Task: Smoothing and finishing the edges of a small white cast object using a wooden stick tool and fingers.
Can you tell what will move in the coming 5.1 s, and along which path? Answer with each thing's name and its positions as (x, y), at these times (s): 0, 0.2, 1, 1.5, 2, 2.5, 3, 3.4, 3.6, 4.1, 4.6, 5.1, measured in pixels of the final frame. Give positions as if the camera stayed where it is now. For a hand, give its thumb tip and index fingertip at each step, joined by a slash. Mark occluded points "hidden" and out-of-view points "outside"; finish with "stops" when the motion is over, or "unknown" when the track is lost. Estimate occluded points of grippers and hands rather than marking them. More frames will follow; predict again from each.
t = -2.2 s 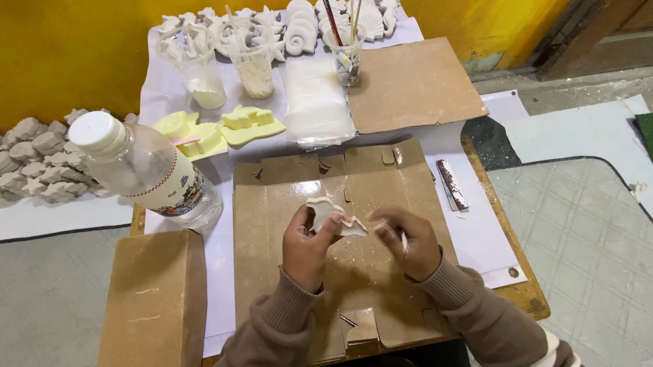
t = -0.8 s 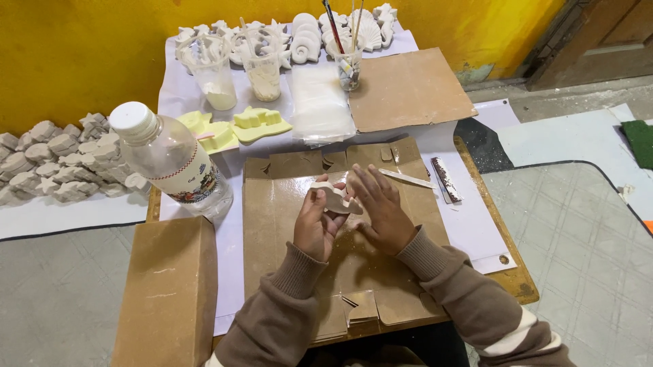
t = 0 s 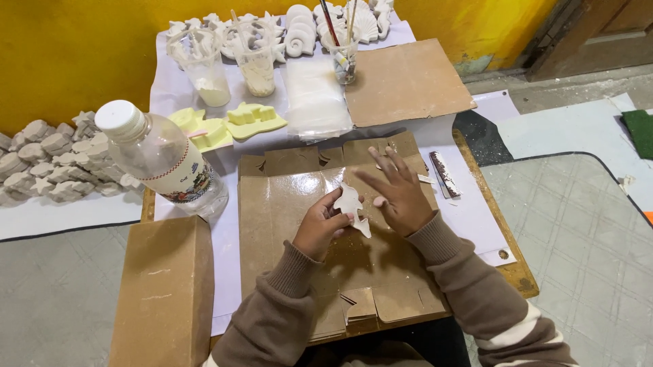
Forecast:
white plaster dolphin cast: (351, 207) (353, 210) (356, 210) (348, 199) (356, 200) (358, 207) (356, 203) (354, 203) (354, 204) (368, 191) (354, 198) (336, 190)
left hand: (357, 216)/(345, 186) (356, 221)/(345, 192) (358, 221)/(347, 188) (364, 219)/(343, 178) (366, 223)/(349, 184) (369, 225)/(353, 187) (367, 228)/(351, 188) (362, 220)/(348, 182) (357, 214)/(347, 182) (337, 203)/(336, 200) (344, 202)/(344, 196) (324, 191)/(328, 188)
right hand: (375, 207)/(355, 174) (371, 215)/(346, 184) (381, 218)/(364, 193) (380, 231)/(344, 196) (392, 215)/(366, 183) (375, 239)/(350, 194) (381, 221)/(361, 184) (378, 222)/(360, 181) (373, 207)/(374, 166) (383, 183)/(384, 161) (384, 184)/(368, 173) (374, 210)/(364, 165)

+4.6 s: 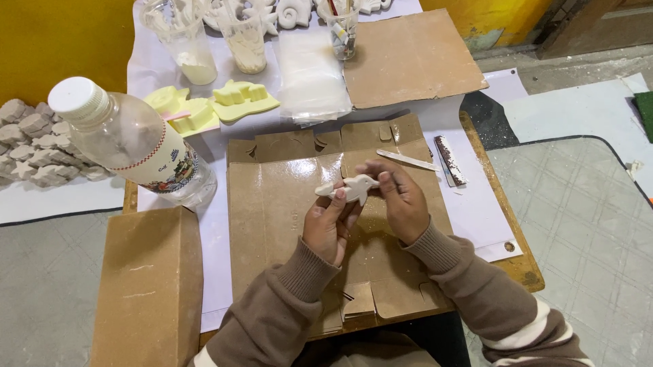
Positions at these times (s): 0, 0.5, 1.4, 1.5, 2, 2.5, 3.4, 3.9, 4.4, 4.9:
white plaster dolphin cast: (352, 188) (333, 178) (324, 174) (334, 178) (343, 188) (341, 192) (347, 194) (345, 195) (354, 200) (350, 198)
left hand: (341, 192)/(342, 184) (320, 181)/(325, 176) (306, 175)/(318, 176) (316, 179)/(327, 178) (332, 192)/(331, 177) (327, 198)/(327, 182) (337, 195)/(338, 184) (340, 194)/(341, 185) (346, 206)/(334, 167) (345, 206)/(331, 167)
right hand: (385, 173)/(368, 160) (374, 202)/(364, 152) (376, 218)/(357, 184) (382, 217)/(360, 169) (403, 208)/(364, 176) (425, 202)/(376, 167) (406, 224)/(364, 184) (406, 228)/(363, 190) (419, 203)/(369, 179) (410, 226)/(362, 196)

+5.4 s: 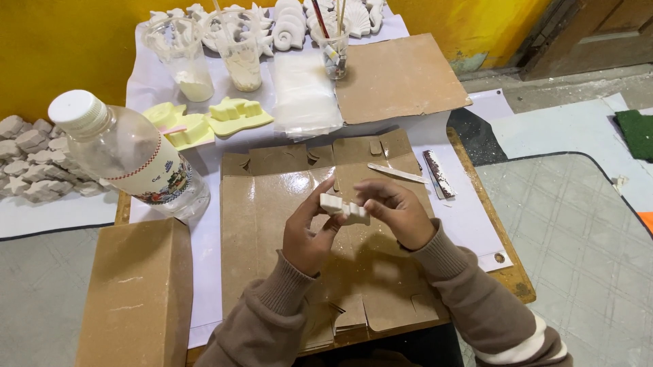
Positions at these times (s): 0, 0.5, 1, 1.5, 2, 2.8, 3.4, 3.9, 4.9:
left hand: (344, 218)/(328, 178) (338, 215)/(332, 179) (327, 202)/(324, 173) (334, 208)/(336, 180) (329, 211)/(334, 191) (336, 209)/(339, 198) (329, 217)/(330, 196) (351, 217)/(344, 192) (337, 215)/(340, 190)
right hand: (364, 203)/(358, 184) (359, 209)/(356, 188) (364, 207)/(351, 212) (366, 209)/(358, 223) (401, 220)/(370, 201) (390, 216)/(345, 204) (406, 206)/(381, 209) (391, 226)/(346, 201) (383, 219)/(355, 175)

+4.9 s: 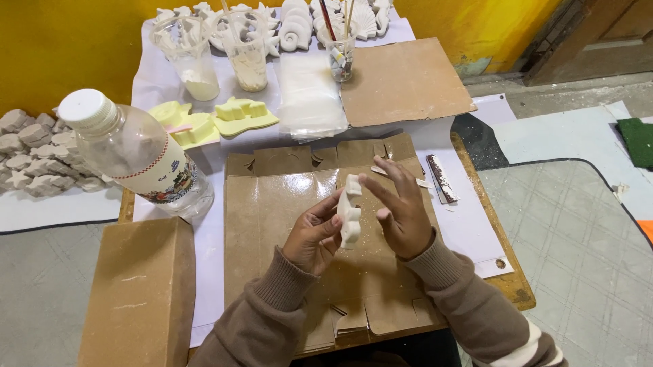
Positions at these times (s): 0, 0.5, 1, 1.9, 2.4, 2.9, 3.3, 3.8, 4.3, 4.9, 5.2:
white plaster dolphin cast: (350, 211) (353, 216) (351, 219) (350, 218) (348, 215) (343, 210) (352, 226) (361, 228) (358, 224) (350, 207) (345, 208)
left hand: (341, 217)/(344, 192) (345, 223)/(348, 195) (344, 228)/(341, 198) (346, 234)/(337, 201) (340, 220)/(336, 186) (336, 219)/(333, 188) (348, 241)/(341, 206) (358, 243)/(353, 210) (357, 242)/(350, 207) (349, 219)/(321, 177) (346, 219)/(309, 174)
right hand: (388, 222)/(360, 178) (391, 237)/(363, 182) (413, 251)/(364, 221) (373, 214)/(384, 212) (405, 236)/(355, 204) (379, 204)/(370, 184) (413, 220)/(374, 224) (411, 212)/(369, 228) (392, 204)/(375, 207) (407, 228)/(365, 191) (383, 218)/(360, 180)

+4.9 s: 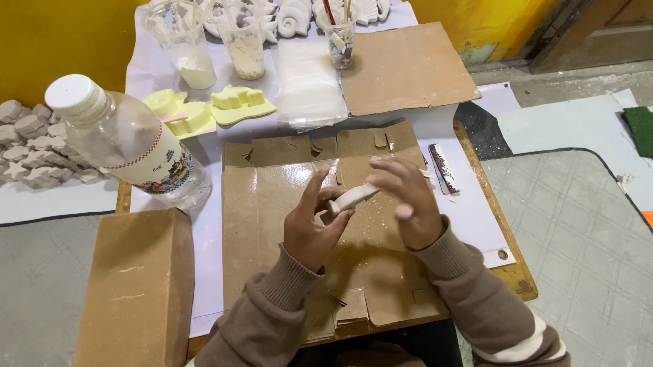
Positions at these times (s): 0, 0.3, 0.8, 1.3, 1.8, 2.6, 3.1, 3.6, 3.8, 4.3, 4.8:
white plaster dolphin cast: (351, 199) (346, 200) (346, 204) (339, 205) (350, 199) (366, 231) (359, 218) (358, 183) (349, 193) (365, 223) (346, 212)
left hand: (350, 212)/(321, 168) (346, 211)/(309, 165) (349, 212)/(301, 163) (351, 212)/(293, 158) (348, 211)/(291, 159) (364, 236)/(320, 175) (360, 229)/(302, 167) (343, 201)/(329, 177) (325, 193)/(325, 176) (347, 207)/(353, 194) (329, 196)/(331, 172)
right hand: (409, 221)/(366, 182) (384, 210)/(361, 171) (357, 227)/(351, 185) (370, 228)/(350, 199) (379, 208)/(361, 176) (416, 216)/(365, 228) (376, 208)/(363, 174) (373, 197)/(378, 160) (415, 198)/(381, 156) (367, 205)/(381, 161) (389, 184)/(380, 174)

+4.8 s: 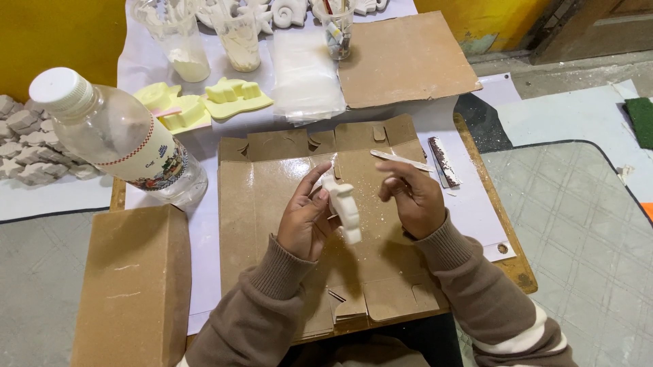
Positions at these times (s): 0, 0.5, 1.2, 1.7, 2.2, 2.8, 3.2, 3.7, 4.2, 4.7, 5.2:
white plaster dolphin cast: (344, 207) (339, 199) (338, 202) (332, 197) (328, 196) (331, 198) (331, 195) (347, 202) (351, 205) (361, 200) (324, 181)
left hand: (327, 191)/(328, 167) (327, 190)/(321, 168) (328, 190)/(322, 171) (318, 185)/(309, 166) (313, 186)/(306, 168) (316, 187)/(310, 167) (317, 188)/(315, 168) (354, 209)/(321, 167) (359, 214)/(322, 167) (346, 193)/(349, 186) (315, 180)/(320, 177)
right hand: (388, 179)/(378, 168) (366, 217)/(362, 182) (362, 225)/(355, 188) (366, 227)/(355, 172) (362, 248)/(352, 189) (367, 239)/(358, 175) (377, 229)/(367, 166) (383, 229)/(375, 173) (363, 204)/(362, 168) (376, 180)/(379, 153) (350, 244)/(328, 201)

